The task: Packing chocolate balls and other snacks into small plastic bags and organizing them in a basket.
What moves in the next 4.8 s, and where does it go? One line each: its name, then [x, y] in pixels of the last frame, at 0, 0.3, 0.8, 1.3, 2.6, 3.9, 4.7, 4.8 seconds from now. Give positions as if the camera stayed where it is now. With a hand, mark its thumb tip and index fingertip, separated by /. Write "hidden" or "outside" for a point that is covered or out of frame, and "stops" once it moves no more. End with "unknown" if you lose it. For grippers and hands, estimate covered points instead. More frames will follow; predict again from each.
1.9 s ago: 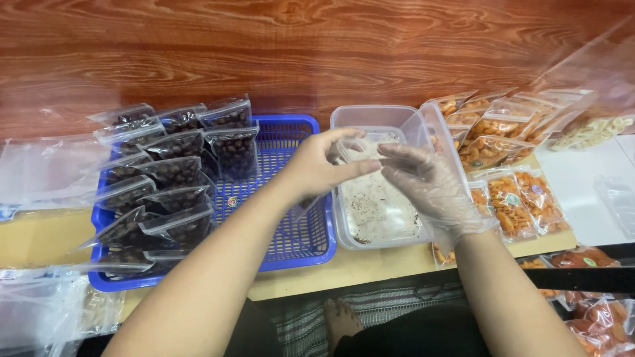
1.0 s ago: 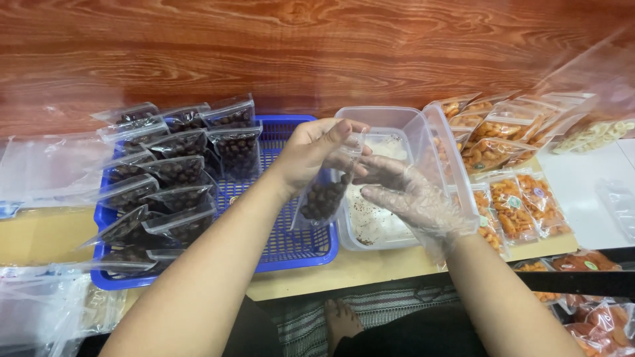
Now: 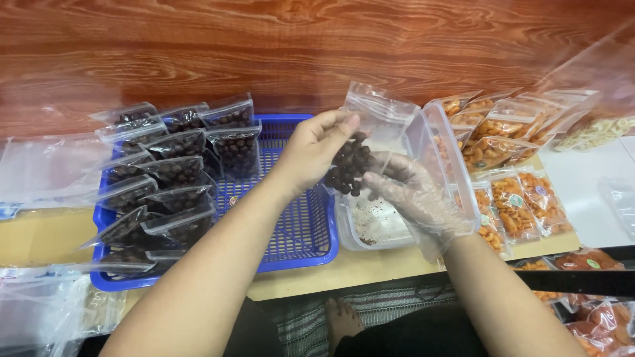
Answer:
small zip bag of chocolate balls: [363, 147] [361, 162] [345, 170] [338, 174] [321, 189] [310, 187] [294, 190] [290, 190]
left hand: [358, 118]/[364, 114] [371, 139]/[370, 133] [364, 159]/[363, 144] [363, 175]/[360, 173] [357, 165]/[356, 149] [339, 149]/[342, 145] [307, 161]/[311, 157] [293, 158]/[300, 156]
right hand: [361, 175]/[360, 165] [380, 160]/[380, 154] [388, 150]/[385, 138] [385, 150]/[384, 141] [361, 163]/[360, 165] [353, 159]/[352, 160] [328, 165]/[325, 159] [321, 162]/[317, 159]

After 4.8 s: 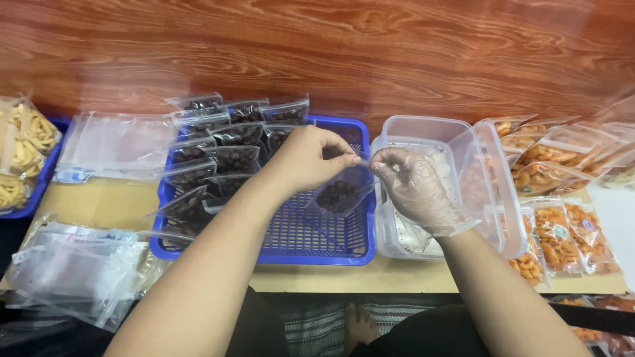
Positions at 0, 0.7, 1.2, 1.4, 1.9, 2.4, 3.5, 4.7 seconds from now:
small zip bag of chocolate balls: [342, 188] [298, 180] [293, 174] [289, 173] [285, 175] [280, 168] [275, 156] hidden
left hand: [354, 158]/[358, 157] [297, 151]/[301, 150] [276, 157]/[283, 151] [275, 157]/[281, 152] [272, 164]/[278, 160] [263, 147]/[268, 143] [239, 158]/[243, 131] [310, 146]/[315, 141]
right hand: [373, 166]/[370, 162] [316, 157]/[314, 147] [307, 157]/[304, 145] [291, 160]/[287, 148] [288, 159]/[281, 149] [295, 153]/[295, 141] [293, 146]/[290, 135] [379, 147]/[379, 138]

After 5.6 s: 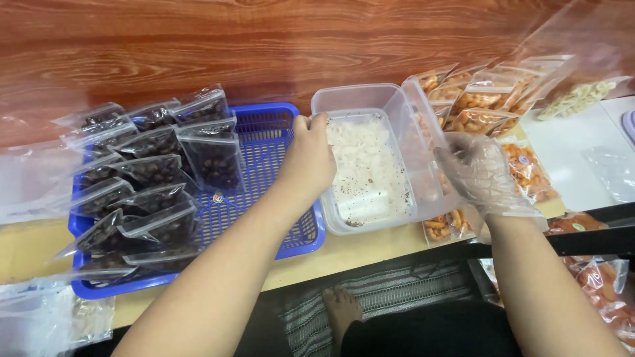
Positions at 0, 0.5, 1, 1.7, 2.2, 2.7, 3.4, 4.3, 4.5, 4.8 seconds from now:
translucent plastic lid: [431, 144] [446, 114] [412, 118] [367, 154] [367, 147] [376, 153] [372, 155] stops
left hand: [324, 150]/[325, 116] [327, 146]/[315, 112] [327, 124]/[314, 114] [313, 138]/[307, 131] [304, 135]/[295, 129] [322, 132]/[312, 123] [327, 140]/[304, 118] [392, 186]/[380, 158] [402, 208]/[392, 165] [406, 224]/[390, 165]
right hand: [443, 151]/[436, 149] [500, 141]/[498, 165] [475, 126]/[469, 149] [415, 150]/[414, 149] [416, 145]/[417, 137] [426, 152]/[424, 144] [425, 154]/[423, 148] [424, 153]/[423, 147] [419, 157]/[416, 152] [424, 145]/[423, 144]

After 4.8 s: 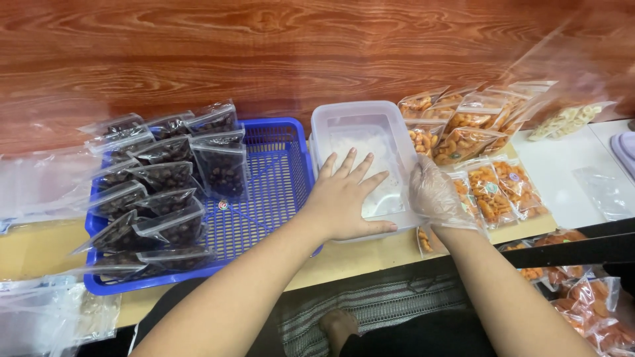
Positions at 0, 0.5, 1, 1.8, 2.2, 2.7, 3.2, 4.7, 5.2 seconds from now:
left hand: [399, 228]/[385, 175] [347, 157]/[342, 129] [354, 157]/[344, 116] [369, 129]/[342, 101] [368, 131]/[346, 101] [369, 130]/[355, 101] [370, 127]/[364, 102] [375, 119]/[371, 100] [374, 116]/[371, 98]
right hand: [418, 159]/[418, 159] [417, 161]/[415, 159] [393, 146]/[404, 122] [385, 130]/[400, 107] [384, 127]/[397, 107] [375, 128]/[396, 100] [375, 126]/[391, 101] [395, 103]/[390, 100] [383, 97]/[401, 120]

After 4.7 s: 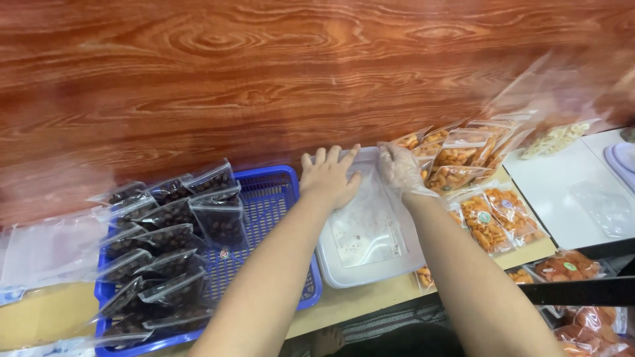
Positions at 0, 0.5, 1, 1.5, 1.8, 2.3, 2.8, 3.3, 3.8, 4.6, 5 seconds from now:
translucent plastic lid: [366, 216] [365, 215] [362, 216] [363, 215] [362, 216] [360, 215] [360, 214] [358, 214] [353, 202] [334, 196] [328, 197]
empty clear plastic container: [366, 221] [366, 221] [366, 221] [366, 221] [366, 221] [366, 221] [360, 219] [358, 219] [353, 211] [336, 205] [330, 206]
lidded container of white snacks: hidden hidden hidden hidden hidden hidden hidden hidden [360, 253] [361, 237] [390, 225]
left hand: [359, 172]/[356, 150] [359, 169]/[356, 149] [358, 171]/[355, 149] [357, 166]/[340, 150] [356, 169]/[335, 152] [341, 183]/[332, 160] [319, 231]/[309, 213] [325, 234]/[307, 220] [304, 224]/[303, 213] [286, 217]/[283, 204] [280, 219]/[279, 208]
right hand: [381, 145]/[376, 142] [367, 145]/[388, 162] [376, 146]/[378, 149] [367, 161]/[374, 142] [370, 194]/[388, 172] [366, 192]/[382, 174] [399, 200]/[399, 199] [388, 201]/[387, 204] [374, 189]/[375, 198] [382, 222]/[378, 221] [414, 212]/[413, 219]

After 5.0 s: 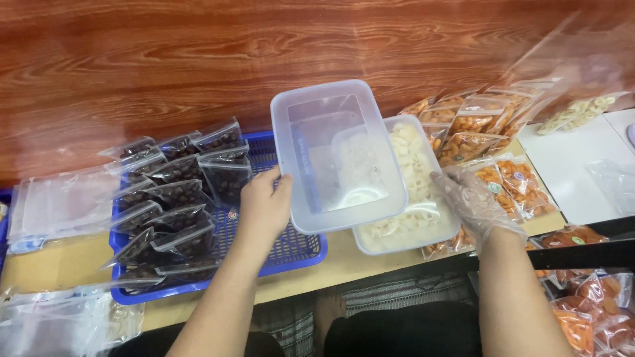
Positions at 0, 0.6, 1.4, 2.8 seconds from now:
translucent plastic lid: [337, 156] [326, 164] [353, 191] hidden
empty clear plastic container: [338, 165] [326, 175] [356, 198] [317, 183]
lidded container of white snacks: [399, 185] [450, 160] [426, 158] [370, 175]
left hand: [288, 176]/[287, 166] [264, 178]/[281, 182] [332, 203]/[335, 214] [359, 238]/[327, 210]
right hand: [424, 174]/[422, 182] [499, 169]/[491, 174] [483, 168]/[473, 167] [407, 169]/[396, 175]

